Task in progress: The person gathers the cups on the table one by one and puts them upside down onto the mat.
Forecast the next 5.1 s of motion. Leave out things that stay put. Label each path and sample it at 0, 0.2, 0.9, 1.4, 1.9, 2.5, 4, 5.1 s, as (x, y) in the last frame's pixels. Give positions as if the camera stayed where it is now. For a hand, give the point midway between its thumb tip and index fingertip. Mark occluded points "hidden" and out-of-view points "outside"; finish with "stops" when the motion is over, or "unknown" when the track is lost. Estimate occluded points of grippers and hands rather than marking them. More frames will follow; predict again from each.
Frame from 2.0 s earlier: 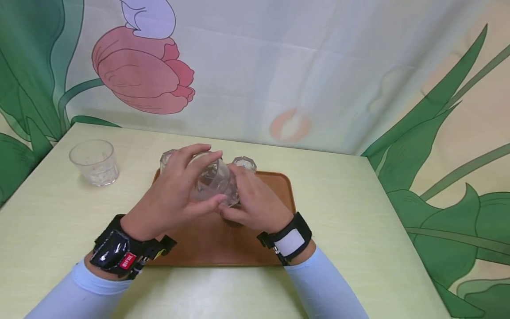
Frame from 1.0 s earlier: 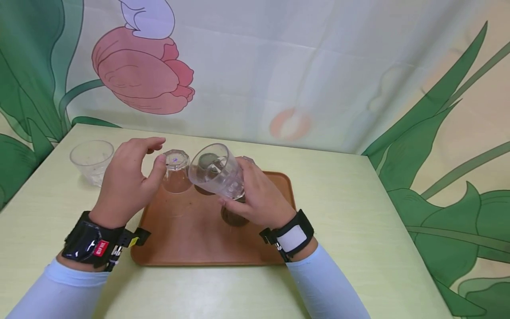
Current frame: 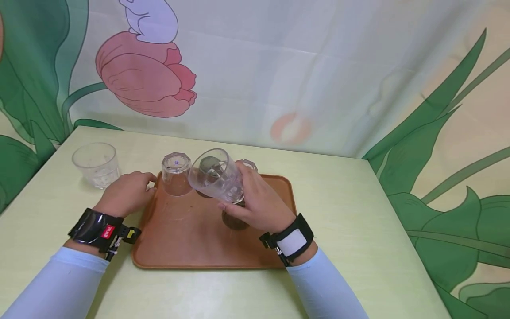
clear faceted cup: (217, 177) (217, 177) (217, 178) (215, 181) (213, 182) (205, 185) (202, 201) (202, 205)
left hand: (163, 182) (165, 185) (168, 189) stops
right hand: (222, 181) (223, 181) (222, 182) (221, 186) (221, 184) (213, 181) (201, 190) (200, 195)

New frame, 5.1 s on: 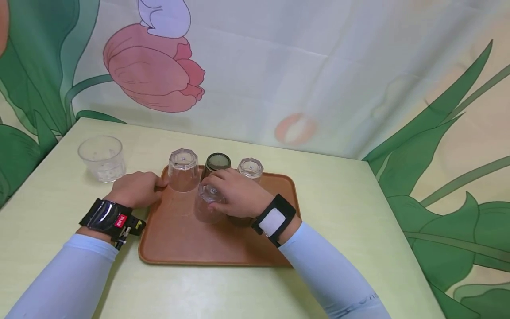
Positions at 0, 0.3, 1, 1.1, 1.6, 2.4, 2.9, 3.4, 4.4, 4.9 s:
left hand: (171, 187) (172, 186) (173, 184) (173, 184) (171, 178) (188, 160) (199, 159) (202, 162) (175, 147) (142, 139)
right hand: (206, 192) (207, 192) (207, 192) (208, 192) (219, 183) (239, 172) (245, 170) (243, 171) stops

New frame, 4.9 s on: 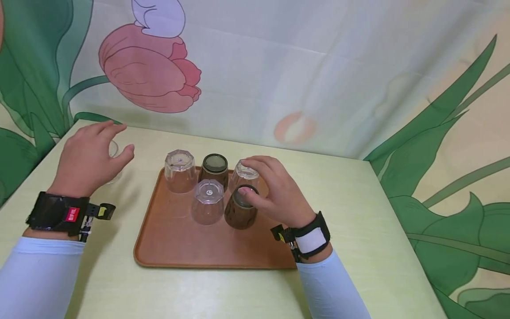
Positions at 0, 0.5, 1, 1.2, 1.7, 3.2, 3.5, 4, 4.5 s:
clear faceted cup: (102, 161) (102, 161) (102, 161) (102, 161) (103, 161) (109, 161) (112, 158) (123, 154) (141, 156)
left hand: (137, 140) (132, 143) (127, 146) (127, 148) (126, 149) (134, 151) (136, 149) (143, 146) (159, 149)

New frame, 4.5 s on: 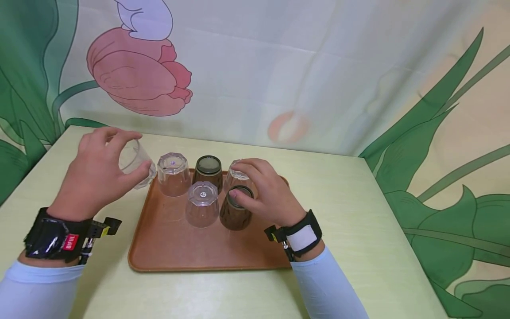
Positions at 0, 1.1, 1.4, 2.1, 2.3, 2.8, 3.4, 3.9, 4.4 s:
clear faceted cup: (131, 161) (176, 174) (191, 180) (203, 184) (207, 184) (210, 183) (212, 177) stops
left hand: (151, 152) (191, 165) (198, 171) (213, 176) (218, 177) (218, 175) (201, 167) (175, 161) (163, 176)
right hand: (229, 178) (225, 181) (220, 183) (215, 188) (215, 187) (215, 184) stops

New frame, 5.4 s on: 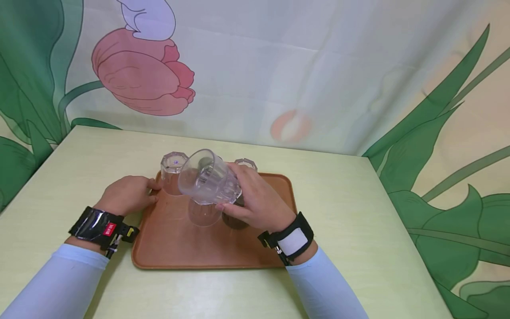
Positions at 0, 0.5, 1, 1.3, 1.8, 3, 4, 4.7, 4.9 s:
clear faceted cup: (210, 179) (208, 181) (200, 181) (191, 181) (173, 186) (168, 195) (168, 196) (169, 199) (169, 202)
right hand: (218, 183) (217, 184) (211, 181) (201, 178) (184, 178) (168, 187) (165, 188) stops

